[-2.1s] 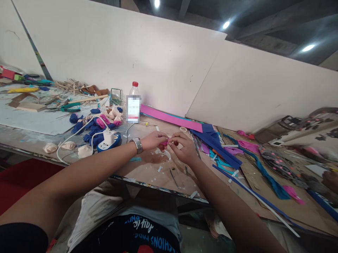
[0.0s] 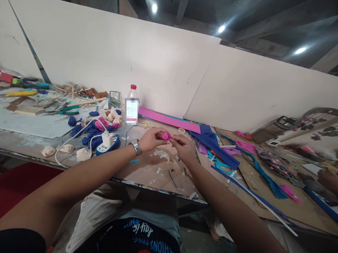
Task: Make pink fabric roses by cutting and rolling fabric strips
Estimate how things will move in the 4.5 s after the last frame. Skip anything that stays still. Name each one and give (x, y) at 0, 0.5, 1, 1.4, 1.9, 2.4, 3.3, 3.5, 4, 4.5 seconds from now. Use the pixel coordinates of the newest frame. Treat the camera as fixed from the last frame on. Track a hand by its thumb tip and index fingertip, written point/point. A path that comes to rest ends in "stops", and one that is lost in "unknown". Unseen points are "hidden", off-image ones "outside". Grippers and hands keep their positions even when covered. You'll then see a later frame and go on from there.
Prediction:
pink fabric rose: (165, 136) (164, 134) (165, 135) (166, 133) (166, 135) (165, 134) (167, 132) (168, 132) (172, 136) (173, 136)
left hand: (171, 143)/(169, 137) (171, 142)/(166, 137) (171, 141)/(168, 137) (171, 141)/(169, 138) (171, 144)/(170, 138) (171, 142)/(168, 137) (171, 139)/(171, 139) (171, 139)/(171, 140) (171, 142)/(170, 147) (171, 139)/(169, 145)

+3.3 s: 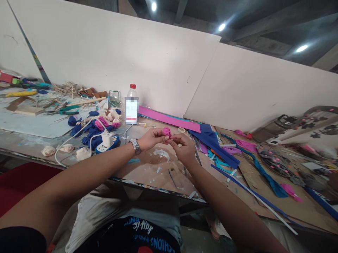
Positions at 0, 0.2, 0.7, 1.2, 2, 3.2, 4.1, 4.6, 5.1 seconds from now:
pink fabric rose: (166, 131) (168, 132) (172, 135) (173, 135) (173, 138) (174, 141) stops
left hand: (170, 138)/(171, 138) (170, 138)/(171, 139) (171, 141)/(169, 146) (171, 138)/(169, 144) (171, 138)/(166, 146) (168, 140)/(162, 145) stops
right hand: (169, 139)/(170, 139) (168, 140)/(171, 142) (169, 140)/(169, 137) (169, 139)/(170, 132) (167, 141)/(169, 132) (166, 142)/(168, 140) stops

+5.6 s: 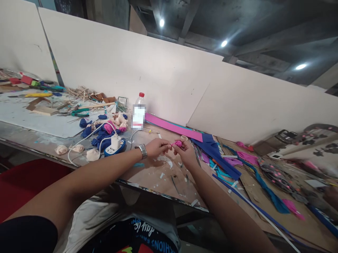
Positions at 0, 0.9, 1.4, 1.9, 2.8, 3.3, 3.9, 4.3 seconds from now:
pink fabric rose: (178, 143) (138, 111) (110, 122) hidden hidden hidden hidden hidden
long pink fabric strip: (174, 127) (174, 127) (174, 127) (174, 127) (184, 110) (174, 145) (169, 148) (170, 150)
left hand: (172, 146)/(170, 151) (165, 138)/(164, 134) unknown
right hand: (173, 145)/(175, 141) (134, 114)/(136, 109) (111, 127)/(109, 123) (141, 111)/(140, 112) (185, 107)/(186, 113) (178, 131)/(176, 133) (171, 138)/(169, 133) (170, 139)/(168, 139)

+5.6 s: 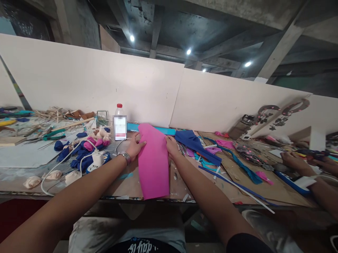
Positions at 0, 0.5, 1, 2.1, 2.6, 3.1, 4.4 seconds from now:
small metal scissors: hidden hidden (167, 146) (160, 147) (157, 146) (160, 144) (164, 140)
left hand: (147, 141)/(140, 132) (144, 143)/(142, 135) (147, 146)/(142, 135) (148, 149)/(141, 137) unknown
right hand: (164, 136)/(161, 138) (165, 141)/(164, 138) (169, 151)/(171, 151) (159, 144)/(159, 143) (157, 145)/(156, 143) (159, 142)/(159, 141) (156, 141)/(163, 144)

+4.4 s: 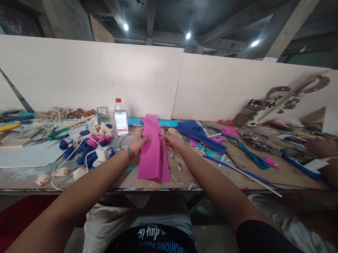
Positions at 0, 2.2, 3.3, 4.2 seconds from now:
left hand: (153, 138)/(148, 126) (150, 141)/(150, 136) (149, 136)/(148, 137) (157, 144)/(157, 140)
right hand: (159, 134)/(166, 136) (165, 129)/(163, 131) (159, 134)/(158, 136) (161, 132)/(163, 133)

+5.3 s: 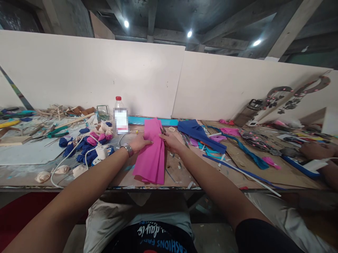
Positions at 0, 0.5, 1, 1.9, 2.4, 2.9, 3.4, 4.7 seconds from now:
long pink fabric strip: (153, 148) (154, 149) (152, 144) (153, 138) (153, 137) (156, 136) (157, 138) (157, 135)
small metal scissors: (164, 133) (168, 134) (166, 133) (164, 133) (164, 132) (167, 129) (166, 130) (171, 130)
right hand: (157, 135)/(159, 136) (158, 136)/(160, 131) (159, 137)/(164, 135) (156, 138)/(158, 138) (156, 133)/(160, 133) (159, 133)/(165, 123) (161, 132)/(161, 125) (169, 133)/(167, 129)

